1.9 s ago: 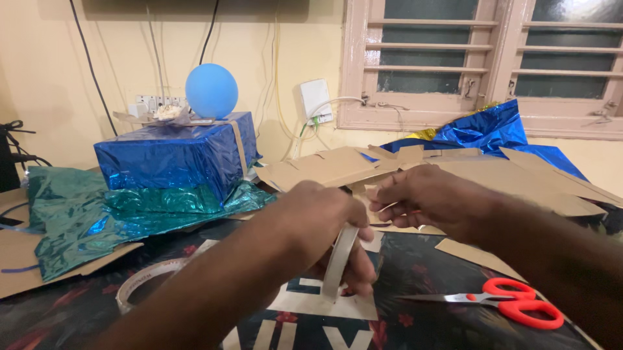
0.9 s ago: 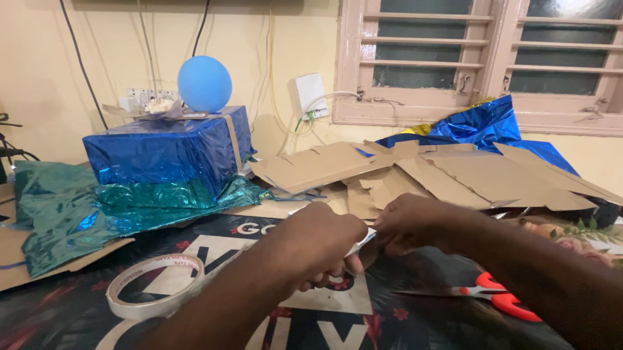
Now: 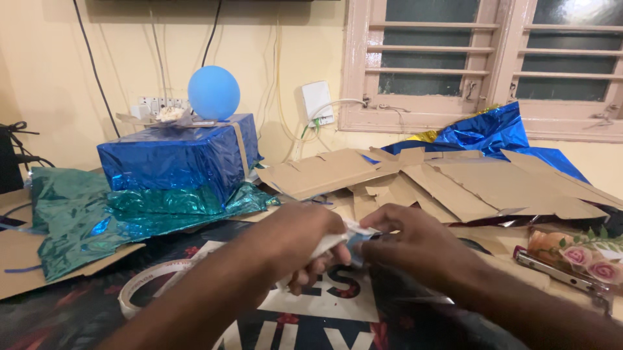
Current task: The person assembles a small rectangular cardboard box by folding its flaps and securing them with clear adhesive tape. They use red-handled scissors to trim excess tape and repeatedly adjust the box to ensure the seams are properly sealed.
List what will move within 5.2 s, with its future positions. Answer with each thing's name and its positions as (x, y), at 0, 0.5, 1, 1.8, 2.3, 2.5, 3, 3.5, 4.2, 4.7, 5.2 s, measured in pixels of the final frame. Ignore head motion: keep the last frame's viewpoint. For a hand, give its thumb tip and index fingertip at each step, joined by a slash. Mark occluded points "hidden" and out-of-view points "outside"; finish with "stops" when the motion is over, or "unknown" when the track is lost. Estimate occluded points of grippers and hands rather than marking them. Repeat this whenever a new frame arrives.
thin clear tape roll: (310, 261) (344, 234) (343, 236) (334, 234) (343, 247) (347, 245) (318, 255) (320, 258) (318, 259) stops
small colorful printed cardboard box: (356, 241) (353, 169) (352, 174) (366, 166) (359, 184) (364, 187) (384, 233) (369, 249) stops
red-handled scissors: (483, 301) (483, 301) (483, 301) (483, 301) (483, 301) (483, 301) (483, 301) (479, 301) (480, 282) (408, 273) (407, 256)
left hand: (339, 230)/(340, 262) (352, 199)/(365, 225) (364, 200)/(363, 222) (367, 198)/(366, 227) (376, 205)/(362, 228) (377, 210)/(369, 232) (361, 225)/(349, 245) (364, 233)/(349, 256) (355, 234)/(343, 256) (357, 237)/(345, 253) (357, 237)/(341, 259)
right hand: (356, 245)/(366, 232) (415, 166)/(383, 183) (381, 203)/(373, 189) (418, 165)/(403, 189) (386, 189)/(379, 205) (386, 191)/(381, 204) (394, 228)/(417, 242) (520, 311)/(479, 283) (475, 294)/(456, 300) (427, 273)/(425, 294) (420, 241)/(423, 287)

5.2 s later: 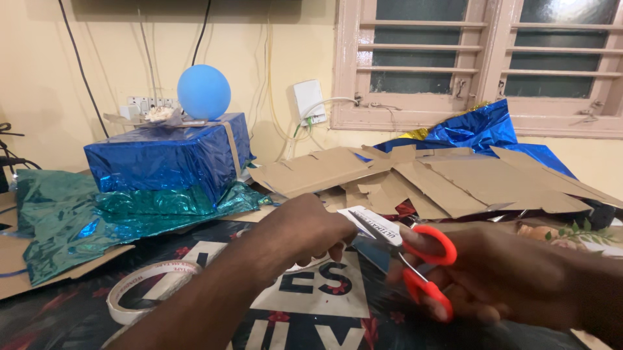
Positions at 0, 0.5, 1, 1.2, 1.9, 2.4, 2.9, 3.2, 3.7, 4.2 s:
thin clear tape roll: (311, 255) (298, 260) (279, 243) (277, 234) (317, 204) (338, 188) (334, 164) (335, 158) (335, 162) (327, 183)
red-handled scissors: (400, 255) (386, 273) (430, 299) (424, 292) stops
left hand: (352, 236)/(336, 259) (340, 241)/(325, 263) (309, 230)/(292, 252) (313, 235)/(291, 256) (338, 211)/(337, 223) (337, 178)/(357, 182) (333, 152)/(336, 164) (348, 132)/(316, 160) (366, 110)/(363, 143) (334, 125)/(351, 165)
right hand: (415, 239)/(418, 285) (409, 286)/(385, 271) (448, 294)/(433, 293) (414, 248)/(417, 243) (344, 190)/(338, 173) (368, 164)/(350, 166) (382, 156)/(360, 158) (375, 157)/(355, 158) (369, 173)/(351, 178) (371, 172)/(356, 172)

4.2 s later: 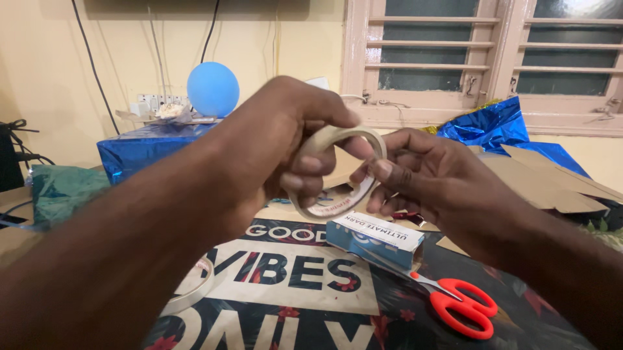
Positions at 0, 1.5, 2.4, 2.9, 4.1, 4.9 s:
thin clear tape roll: (337, 175) (341, 182) (343, 182) (353, 190) (376, 198) (382, 192)
left hand: (345, 115)/(362, 156) (323, 127)/(359, 163) (329, 132)/(338, 155) (318, 149)/(317, 167) (339, 170)/(349, 172) (349, 172)/(377, 171)
right hand: (382, 164)/(366, 165) (384, 178)/(370, 174) (386, 174)/(371, 176) (394, 165)/(378, 172) (415, 153)/(391, 168) (424, 152)/(403, 165)

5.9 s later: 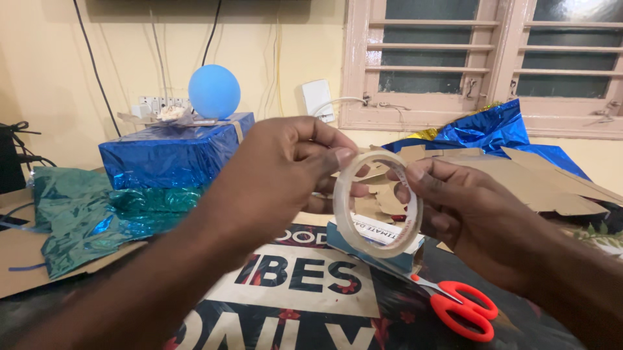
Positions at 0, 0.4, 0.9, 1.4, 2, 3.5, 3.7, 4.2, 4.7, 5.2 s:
thin clear tape roll: (378, 203) (370, 173) (298, 176) (266, 204) (225, 240) stops
small colorful printed cardboard box: (375, 246) (375, 246) (375, 246) (372, 241) (366, 203) (371, 242) (360, 242) (356, 238) stops
red-handled scissors: (436, 290) (436, 290) (436, 290) (442, 290) (428, 261) (499, 272) stops
left hand: (342, 149)/(347, 150) (316, 141)/(303, 127) (300, 196)/(298, 198) (267, 229)/(258, 207) (361, 241)/(346, 194) (384, 248)/(351, 196) (370, 236)/(334, 178) (369, 230)/(348, 199) (368, 228)/(342, 189) (373, 232)/(352, 192)
right hand: (414, 170)/(405, 194) (414, 157)/(394, 170) (417, 163)/(405, 165) (383, 259)/(396, 231) (393, 240)/(407, 193) (382, 217)/(384, 182) (370, 222)/(376, 189) (370, 223)/(363, 210) (370, 222)/(365, 206) (382, 225)/(372, 219)

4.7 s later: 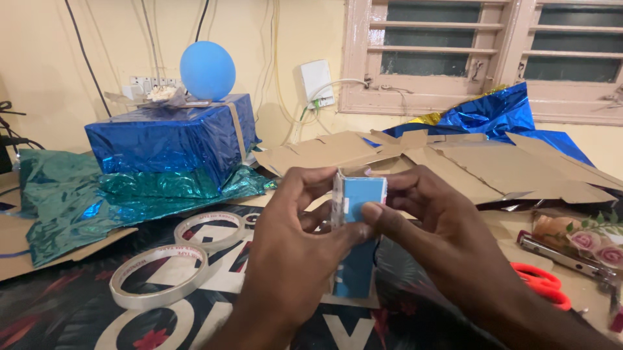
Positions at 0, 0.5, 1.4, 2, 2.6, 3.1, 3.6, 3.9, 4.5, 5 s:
small colorful printed cardboard box: (356, 233) (361, 235) (359, 238) (357, 238) (357, 241) (356, 242) (353, 233) (321, 221) (335, 230) (319, 232)
cardboard strip with blue DOMS logo: (494, 251) (494, 251) (494, 251) (494, 251) (494, 251) (494, 251) (494, 251) (476, 245) (420, 137) (398, 181)
left hand: (368, 221)/(339, 178) (373, 225)/(350, 181) (368, 236)/(351, 185) (369, 230)/(355, 188) (374, 233)/(333, 165) (379, 227)/(350, 179) (367, 228)/(333, 156) (341, 215)/(303, 146) (339, 213)/(318, 155) (348, 212)/(335, 185)
right hand: (370, 215)/(365, 196) (383, 218)/(372, 211) (380, 217)/(372, 213) (380, 216)/(372, 208) (366, 203)/(360, 177) (372, 218)/(374, 188) (408, 165)/(405, 144) (478, 251)/(472, 235) (436, 134)/(434, 135) (414, 198)/(419, 193)

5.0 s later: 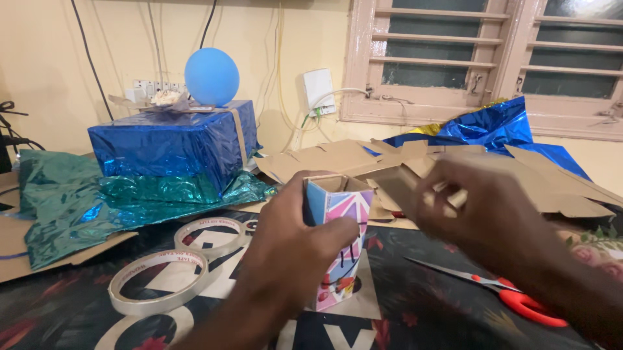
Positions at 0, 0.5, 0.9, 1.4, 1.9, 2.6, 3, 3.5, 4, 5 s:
small colorful printed cardboard box: (337, 243) (345, 246) (342, 246) (365, 239) (364, 240) (364, 238) (363, 239) (367, 242) (361, 244) (363, 247)
red-handled scissors: (496, 286) (496, 286) (496, 286) (496, 286) (496, 286) (496, 286) (496, 286) (511, 296) (536, 318) (434, 214)
cardboard strip with blue DOMS logo: (409, 192) (408, 273) (409, 275) (412, 161) (400, 180) (405, 179) (406, 180) (420, 182) (413, 182) (402, 185)
left hand: (359, 222)/(344, 193) (359, 223)/(350, 202) (360, 222)/(333, 187) (377, 218)/(346, 162) (373, 224)/(365, 179) (374, 223)/(364, 177) (368, 179)/(363, 181) (387, 214)/(363, 185) (384, 221)/(358, 185) (384, 222)/(362, 187)
right hand: (422, 209)/(426, 204) (436, 295)/(407, 260) (433, 292)/(412, 265) (443, 176)/(434, 160) (426, 195)/(419, 185) (424, 193)/(422, 183) (447, 176)/(429, 173) (554, 314)/(514, 288) (525, 330)/(519, 321) (440, 170)/(414, 243)

